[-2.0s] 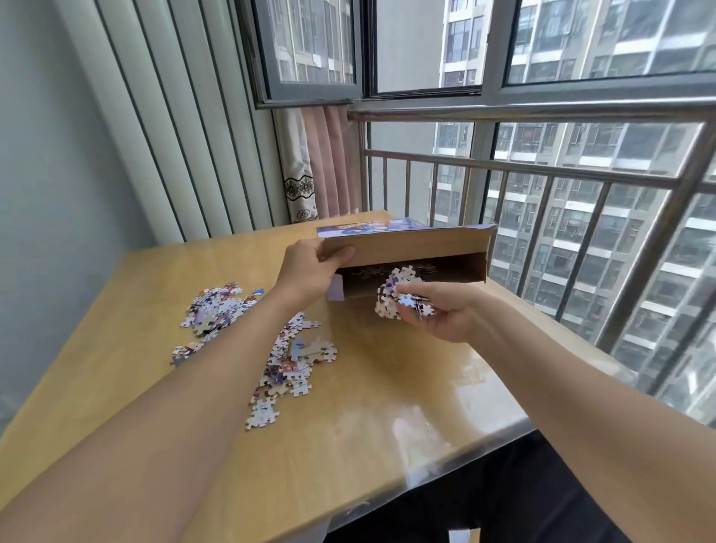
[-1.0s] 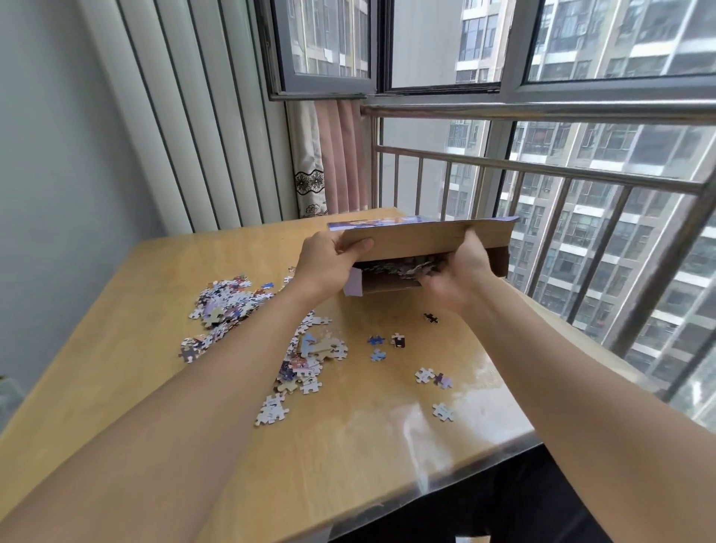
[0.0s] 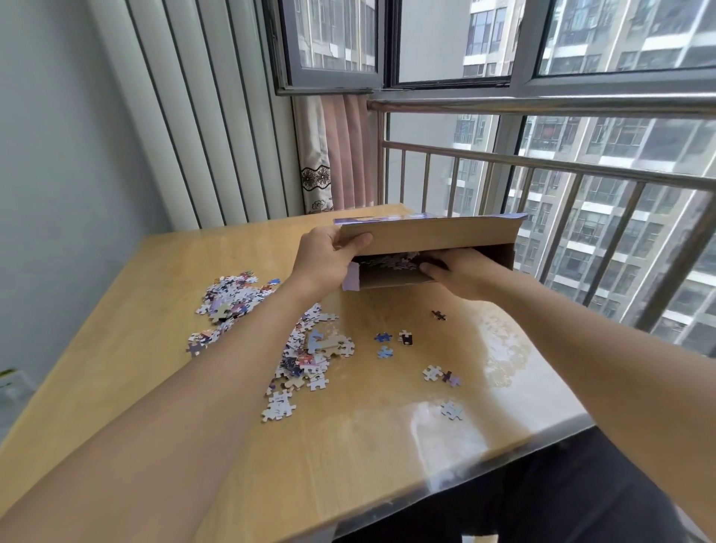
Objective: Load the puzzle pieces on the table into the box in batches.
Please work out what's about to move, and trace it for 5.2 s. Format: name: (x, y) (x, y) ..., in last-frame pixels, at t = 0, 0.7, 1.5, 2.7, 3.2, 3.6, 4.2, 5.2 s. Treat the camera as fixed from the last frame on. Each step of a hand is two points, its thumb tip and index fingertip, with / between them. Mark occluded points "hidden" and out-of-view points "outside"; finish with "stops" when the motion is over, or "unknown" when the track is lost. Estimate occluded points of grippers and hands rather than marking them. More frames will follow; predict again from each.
purple puzzle box: (428, 245) (419, 255) (418, 261) (411, 261) stops
pile of puzzle pieces: (285, 336) (285, 336) (285, 336) (246, 350) (241, 347) (243, 352) (239, 362) (252, 372)
left hand: (367, 232)/(365, 227) (385, 270)/(386, 272) (370, 276)/(373, 284) (232, 316)/(213, 302) (217, 300)/(211, 290) (188, 300)/(193, 285) (220, 298)/(238, 298) (212, 288)/(234, 291)
right hand: (424, 265)/(419, 257) (345, 370)/(372, 330) (328, 371)/(369, 326) (258, 274)/(289, 268) (244, 284)/(273, 292) (190, 293)/(209, 286) (233, 354)/(226, 289) (250, 341)/(227, 296)

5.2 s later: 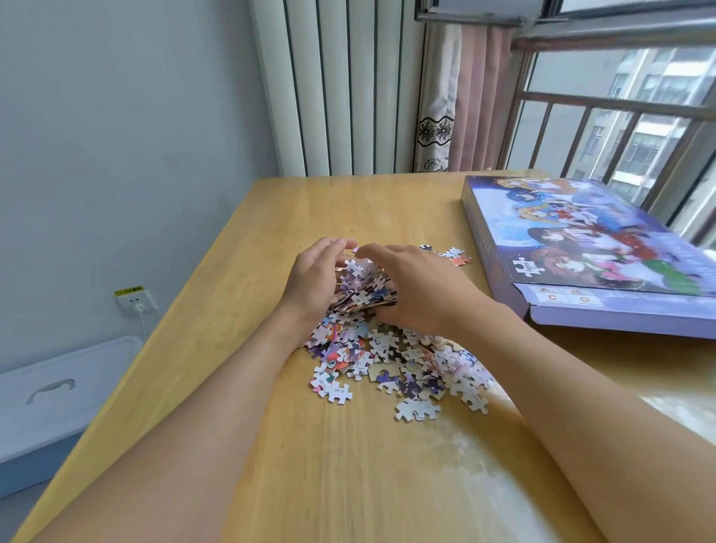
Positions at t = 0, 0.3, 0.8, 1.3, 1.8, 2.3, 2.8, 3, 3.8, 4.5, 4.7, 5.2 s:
purple puzzle box: (584, 246) (584, 246) (584, 246) (584, 246) (584, 246) (584, 246) (637, 215) (622, 202) (631, 167) (630, 176) (630, 179) (632, 187)
pile of puzzle pieces: (389, 349) (392, 349) (421, 331) stops
handful of puzzle pieces: (367, 288) (368, 277) (382, 231) (392, 262) (453, 246) (617, 228) (659, 221) (668, 209) (597, 205) (621, 210) (627, 208) hidden
left hand: (342, 236)/(363, 244) (338, 237)/(359, 242) (346, 233)/(373, 242) (374, 252)/(389, 248) (380, 271)/(384, 248) (501, 274)/(520, 292) (567, 193)/(557, 188) (571, 176)/(570, 167) (589, 117)/(595, 120) (587, 125)/(588, 121) (588, 128)/(591, 124) (599, 133)/(597, 132)
right hand: (375, 307)/(355, 248) (384, 282)/(369, 252) (376, 265)/(384, 242) (371, 293)/(386, 283) (424, 273)/(437, 258) (587, 255)/(587, 234) (627, 244)/(637, 225) (640, 233)/(650, 196) (609, 212)/(608, 194) (620, 246)/(629, 189) (651, 239)/(649, 214) (578, 217)/(556, 221)

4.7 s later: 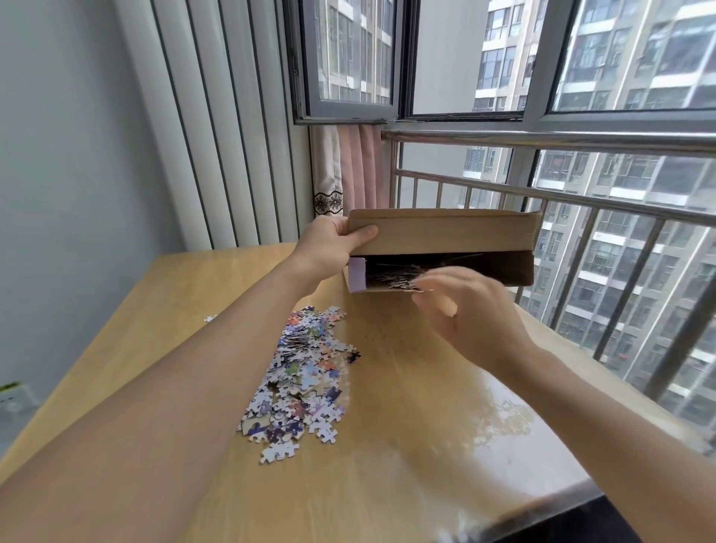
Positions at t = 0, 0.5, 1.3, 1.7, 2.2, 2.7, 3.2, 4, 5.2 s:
purple puzzle box: (441, 245) (445, 250) (422, 273) (437, 290) (437, 290) (437, 290) (437, 290) (437, 290) (433, 280)
pile of puzzle pieces: (298, 381) (298, 381) (298, 381) (298, 381) (270, 392) (271, 396) (290, 389) stops
handful of puzzle pieces: hidden hidden hidden hidden hidden (272, 345) (270, 336) (287, 307) (414, 343)
left hand: (375, 227)/(378, 223) (382, 230)/(384, 228) (403, 310)/(395, 330) (255, 324)/(241, 311) (236, 334)/(247, 323) (237, 327)/(255, 324) (226, 314)/(251, 321) (230, 318)/(246, 322) (379, 320)/(378, 337)
right hand: (415, 297)/(415, 280) (379, 285)/(379, 285) (416, 301)/(400, 305) (274, 325)/(312, 306) (241, 366)/(265, 326) (267, 381)/(269, 327) (278, 354)/(276, 337) (276, 319)/(281, 307) (405, 361)/(398, 343)

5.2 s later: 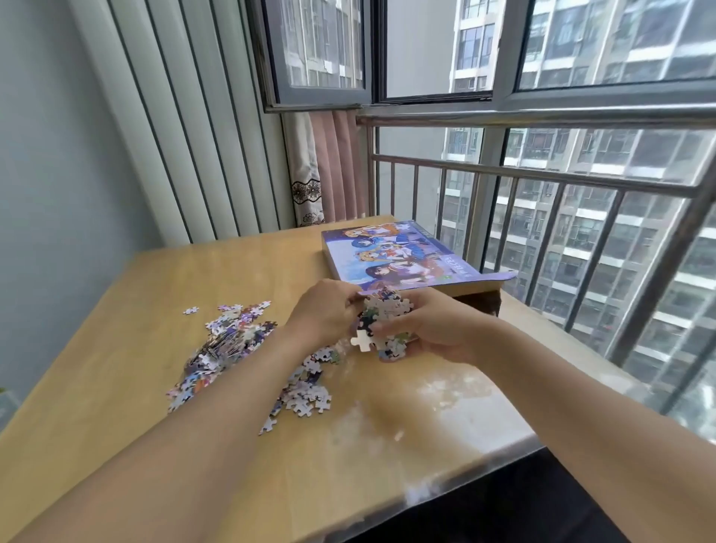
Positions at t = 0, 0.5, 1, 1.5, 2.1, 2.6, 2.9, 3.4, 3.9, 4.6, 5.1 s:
purple puzzle box: (408, 263) (422, 258) (431, 245) (423, 222) (426, 197) (400, 268) stops
pile of puzzle pieces: (252, 358) (252, 358) (252, 358) (252, 358) (252, 358) (252, 358) (252, 358) (257, 381) (272, 377) (261, 384) (263, 400)
handful of puzzle pieces: (383, 320) (414, 294) (405, 267) (383, 250) hidden hidden hidden hidden hidden hidden hidden
left hand: (352, 302)/(351, 318) (365, 255)/(366, 250) (368, 235)/(375, 227) (344, 207)/(347, 219) (338, 172)/(348, 196) (364, 286)/(351, 317) (307, 302)/(309, 300) (215, 319)/(226, 317) (156, 313)/(168, 305) (192, 311)/(220, 321) (194, 313)/(216, 317)
right hand: (373, 337)/(368, 321) (400, 293)/(401, 295) (417, 258)/(408, 248) (407, 281)/(400, 257) (418, 225)/(414, 229) (401, 312)/(392, 318) (302, 342)/(302, 318) (234, 308)/(259, 304) (177, 317)/(176, 316) (187, 333)/(206, 341) (224, 408)/(206, 347)

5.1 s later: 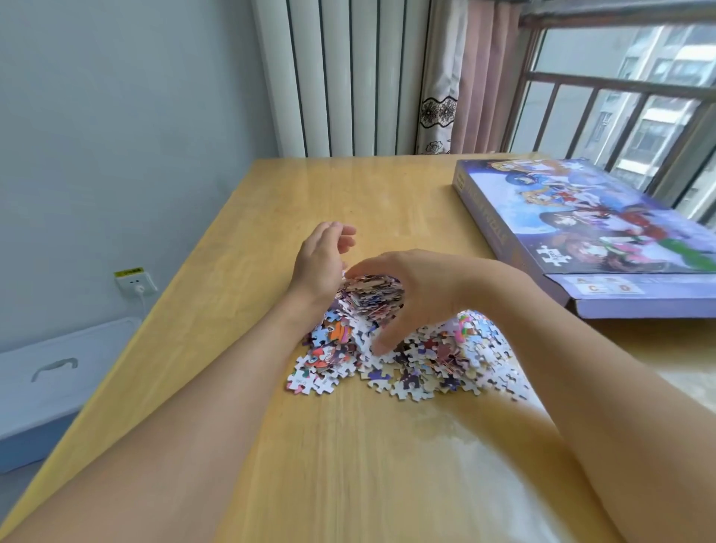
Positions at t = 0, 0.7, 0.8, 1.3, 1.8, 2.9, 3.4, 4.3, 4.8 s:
purple puzzle box: (582, 230) (582, 230) (582, 230) (582, 230) (582, 230) (612, 173) (619, 156) (582, 193) (561, 220)
handful of puzzle pieces: (375, 294) (375, 278) (375, 273) (437, 252) (589, 225) (611, 195) (570, 192) hidden hidden
left hand: (333, 226)/(356, 236) (332, 222)/(356, 234) (330, 220)/(354, 233) (350, 227)/(363, 236) (551, 294)/(558, 245) (565, 110)/(561, 122) (562, 89)/(549, 113) (507, 173)/(508, 179) (449, 243)/(434, 222)
right hand: (369, 347)/(344, 268) (370, 302)/(359, 270) (372, 295)/(366, 270) (417, 286)/(419, 267) (561, 235)/(546, 235) (644, 155)/(585, 176) outside/(612, 147) (532, 249)/(532, 257) (441, 385)/(443, 311)

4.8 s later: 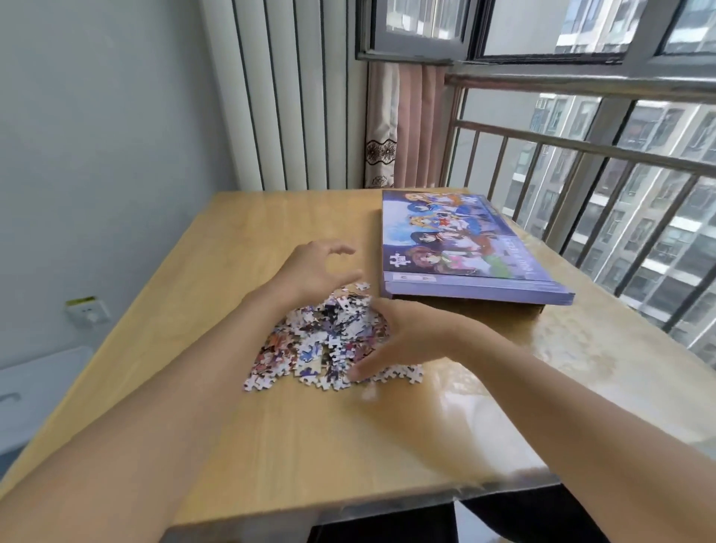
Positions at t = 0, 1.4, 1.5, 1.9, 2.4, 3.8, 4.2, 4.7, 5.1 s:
purple puzzle box: (456, 244) (456, 244) (456, 244) (456, 244) (456, 244) (490, 232) stops
pile of puzzle pieces: (324, 345) (327, 354) (327, 355) (340, 347) stops
handful of puzzle pieces: hidden (320, 292) (322, 289) (331, 281) (351, 277) (443, 253) (441, 246) (450, 253) (450, 253)
left hand: (364, 269)/(355, 252) (314, 279)/(306, 271) (317, 274)/(309, 264) (284, 249)/(297, 255) (291, 264)/(294, 260) (430, 218)/(425, 216) (426, 211)/(427, 206) (426, 210)/(429, 201) (426, 208)/(428, 199)
right hand: (348, 375)/(359, 322) (312, 316)/(327, 279) (303, 314)/(327, 277) (313, 300)/(324, 267) (327, 289)/(331, 274) (448, 250)/(445, 243) (499, 215)/(473, 209) (549, 216)/(513, 220) (523, 220)/(492, 233)

